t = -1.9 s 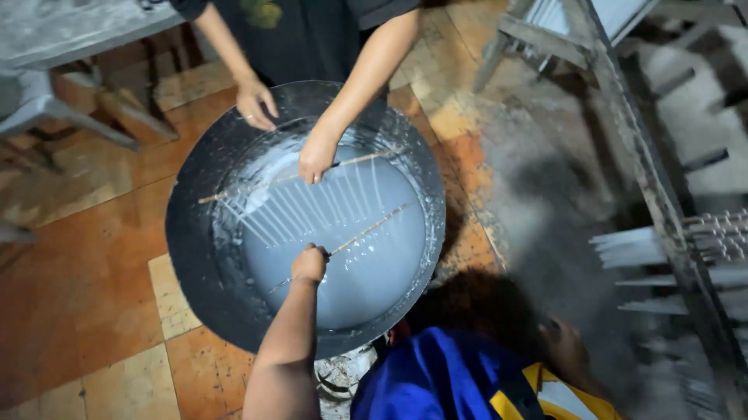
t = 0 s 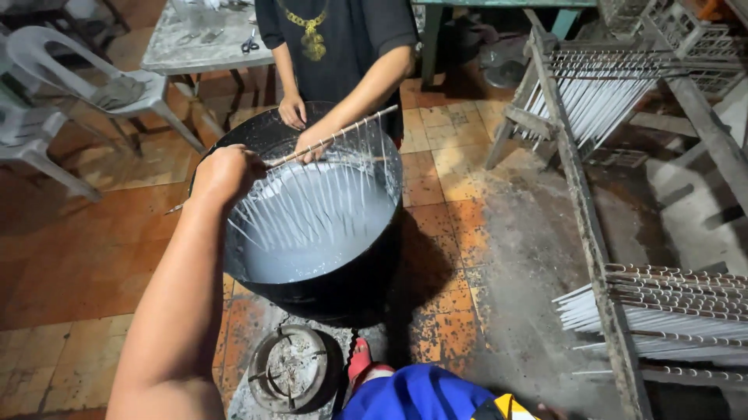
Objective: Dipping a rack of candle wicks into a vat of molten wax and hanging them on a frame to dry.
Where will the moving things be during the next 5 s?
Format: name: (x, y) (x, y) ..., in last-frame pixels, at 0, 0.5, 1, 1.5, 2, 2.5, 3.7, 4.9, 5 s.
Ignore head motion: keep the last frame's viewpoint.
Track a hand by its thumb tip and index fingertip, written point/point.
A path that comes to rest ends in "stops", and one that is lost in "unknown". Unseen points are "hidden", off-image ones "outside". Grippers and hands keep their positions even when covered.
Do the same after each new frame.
wooden rod with hanging candle wicks: (286, 157) (262, 154) (222, 123) (301, 200) (547, 400) outside outside outside outside
left hand: (261, 168)/(263, 170) (240, 152)/(235, 154) (207, 123)/(205, 119) (274, 198)/(284, 188) (497, 381)/(500, 363) outside outside outside outside

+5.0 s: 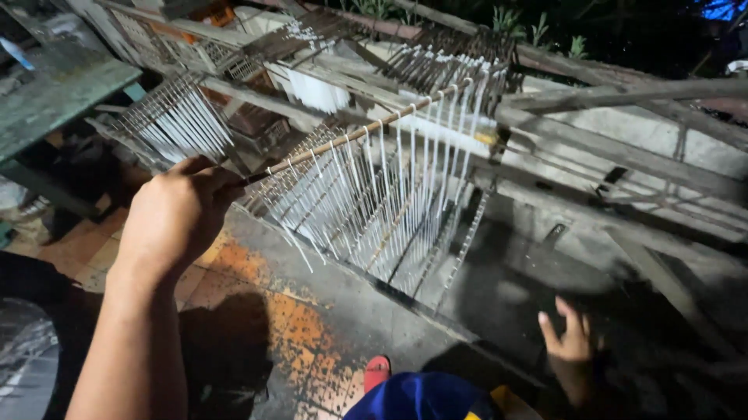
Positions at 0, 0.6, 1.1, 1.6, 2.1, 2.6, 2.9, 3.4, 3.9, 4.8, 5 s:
wooden rod with hanging candle wicks: (316, 152) (292, 118) (298, 113) (330, 176) (345, 188) stops
wooden rod with hanging candle wicks: hidden hidden hidden hidden (353, 188) (353, 188) (353, 189) (352, 191) (352, 191) (360, 204) (349, 188)
left hand: (237, 190)/(238, 184) (240, 151)/(235, 145) (238, 147)/(238, 149) (296, 204)/(292, 216) (315, 231)/(317, 233) (318, 232)/(321, 234) (321, 237)/(322, 240) (324, 237)/(319, 240) (326, 232)/(321, 237) (333, 247)/(332, 250) (313, 230)/(313, 236)
right hand: (544, 316)/(558, 299) (540, 340)/(541, 331) (539, 334)/(544, 328) (546, 335)/(553, 332) (554, 338)/(561, 341) (553, 340)/(562, 342) (554, 343)/(562, 345) (555, 342)/(567, 346) (554, 337)/(565, 346) (546, 339)/(552, 339) (539, 334)/(549, 331)

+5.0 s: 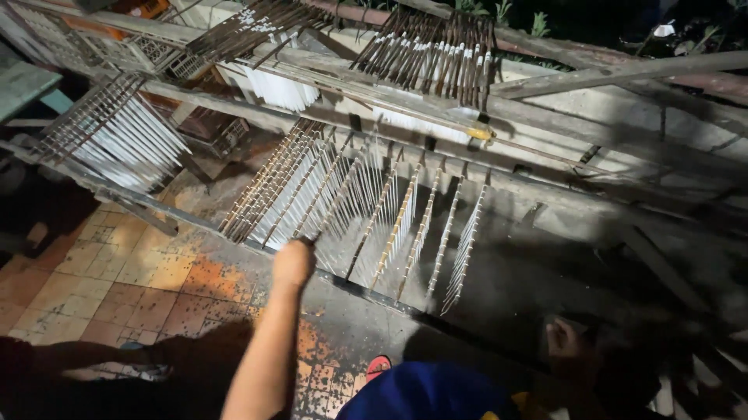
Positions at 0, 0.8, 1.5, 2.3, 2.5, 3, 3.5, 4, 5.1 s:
wooden rod with hanging candle wicks: (340, 196) (152, 251) outside outside outside outside outside outside outside
left hand: (307, 248)/(307, 253) (87, 385)/(74, 385) outside outside outside outside outside outside outside
right hand: (551, 324)/(560, 320) (550, 324)/(549, 315) (429, 374)/(425, 366) (88, 335)/(74, 329) outside outside outside outside (62, 386)/(79, 369)

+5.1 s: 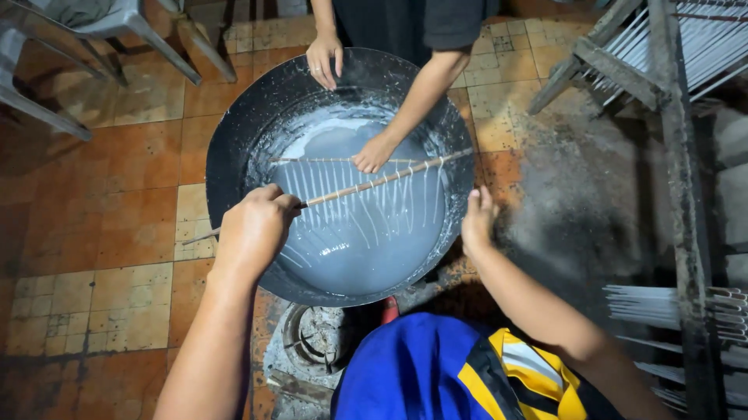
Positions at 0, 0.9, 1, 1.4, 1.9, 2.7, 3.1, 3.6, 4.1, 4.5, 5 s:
wooden rod with hanging candle wicks: (339, 194) (333, 189) (334, 188) (339, 203) (342, 199) (347, 194) (351, 192) (346, 178) (314, 163) (282, 136) (264, 147)
left hand: (296, 208)/(291, 210) (291, 203)/(289, 202) (294, 205)/(291, 202) (305, 220)/(302, 217) (321, 208)/(319, 207) (333, 199)/(333, 201) (335, 199)/(334, 200) (333, 185)/(331, 186) (292, 168)/(295, 168) (234, 146)/(236, 143) (207, 178)/(175, 191)
right hand: (474, 191)/(481, 186) (473, 195)/(477, 184) (473, 195)/(477, 183) (473, 197)/(478, 184) (477, 197)/(482, 188) (491, 205)/(493, 193) (490, 204)/(496, 195) (490, 208)/(494, 200) (474, 199)/(482, 188) stops

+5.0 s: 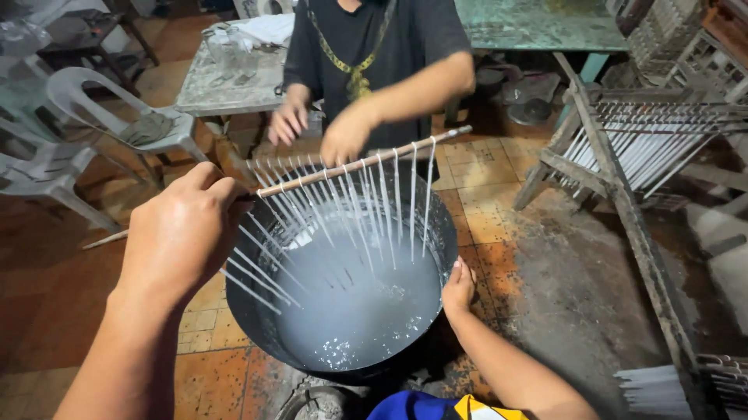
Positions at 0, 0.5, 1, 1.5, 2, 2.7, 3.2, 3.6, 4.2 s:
wooden rod with hanging candle wicks: (286, 186) (274, 190) (271, 192) (281, 200) (310, 240) (345, 272) (350, 274) (353, 272) (346, 263)
left hand: (247, 202)/(225, 210) (237, 204)/(219, 211) (234, 212)/(221, 212) (244, 216)/(238, 215) (278, 258)/(272, 254) (332, 279)/(329, 278) (337, 279)/(334, 280) (340, 279)/(337, 280) (330, 269)/(330, 270)
right hand: (459, 262)/(460, 255) (460, 261)/(459, 254) (461, 263)/(461, 256) (463, 265)/(462, 258) (465, 267)/(464, 260) (472, 277)/(472, 274) (469, 273)/(471, 264) (464, 268)/(464, 262) (461, 264)/(460, 253)

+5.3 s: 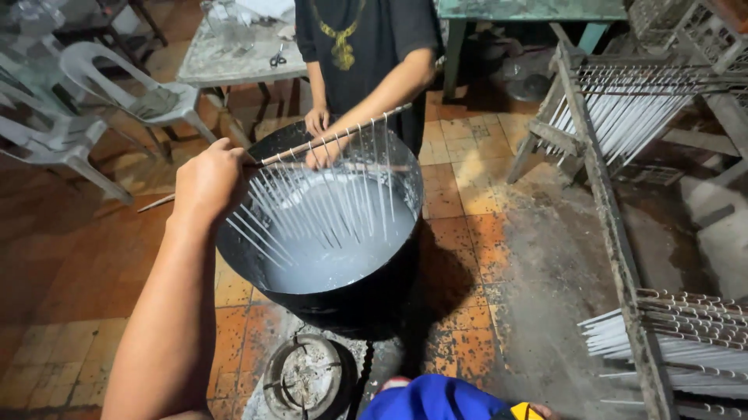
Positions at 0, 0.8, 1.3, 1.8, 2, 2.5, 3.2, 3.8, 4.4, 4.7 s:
wooden rod with hanging candle wicks: (278, 157) (310, 174) (523, 358) outside outside outside outside outside outside outside
left hand: (246, 172)/(247, 169) (262, 184)/(252, 178) (456, 334)/(459, 304) outside outside outside outside outside outside outside
right hand: (521, 390)/(519, 392) (479, 283)/(478, 260) outside/(609, 409) outside outside outside unknown

